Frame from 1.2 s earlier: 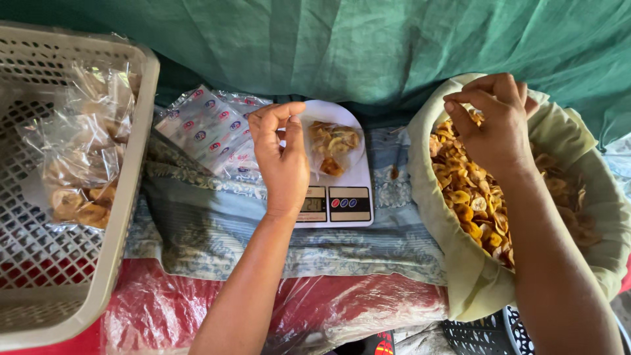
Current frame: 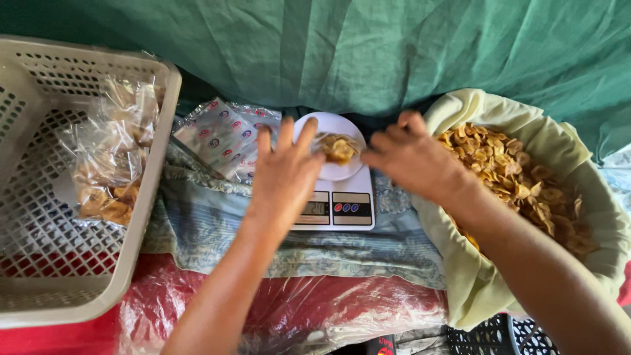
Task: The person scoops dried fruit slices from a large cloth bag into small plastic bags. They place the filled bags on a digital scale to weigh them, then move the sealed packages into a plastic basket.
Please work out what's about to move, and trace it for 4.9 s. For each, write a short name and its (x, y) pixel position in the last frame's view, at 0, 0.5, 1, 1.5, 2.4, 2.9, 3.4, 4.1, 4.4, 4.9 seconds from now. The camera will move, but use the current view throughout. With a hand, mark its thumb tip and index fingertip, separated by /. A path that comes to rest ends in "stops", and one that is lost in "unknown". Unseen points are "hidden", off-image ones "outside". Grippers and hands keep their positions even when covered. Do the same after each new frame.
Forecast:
small clear bag filled with dried fruit slices: (337, 148) (365, 142) (354, 146) (355, 153) (313, 108) (74, 225) (87, 219) (102, 212) stops
left hand: (313, 165)/(317, 159) (351, 142)/(334, 132) (355, 164)/(358, 148) (340, 140)/(351, 134) (276, 113)/(304, 114) (284, 120)/(315, 125) (277, 121)/(302, 125) (228, 112)/(218, 93) (239, 155)/(233, 143) (224, 133)/(215, 121)
right hand: (381, 160)/(372, 162) (395, 143)/(398, 135) (402, 106)/(408, 68) (378, 118)/(368, 122) (323, 96)/(334, 84) (21, 227)/(35, 220) (90, 205)/(79, 204) (233, 103)/(227, 92) (275, 160)/(260, 158) (245, 150)/(238, 143)

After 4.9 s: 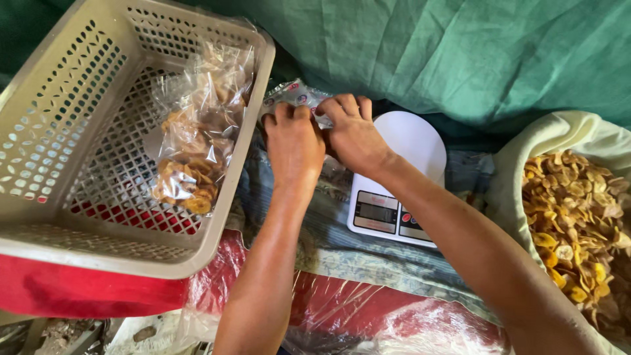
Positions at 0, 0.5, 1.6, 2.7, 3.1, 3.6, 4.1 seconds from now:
small empty clear plastic bag: hidden (348, 135) (476, 141) (463, 179) (465, 190) (466, 177) (481, 184)
left hand: (312, 126)/(306, 113) (317, 92)/(324, 77) (438, 141)/(431, 152) (466, 192)/(450, 180) (470, 203)/(455, 177) (458, 168)/(467, 150) (463, 189)/(461, 182)
right hand: (327, 147)/(322, 139) (382, 117)/(379, 114) (512, 160)/(500, 157) (517, 203)/(497, 203) (483, 201)/(476, 193) (467, 231)/(460, 214) (479, 199)/(470, 192)

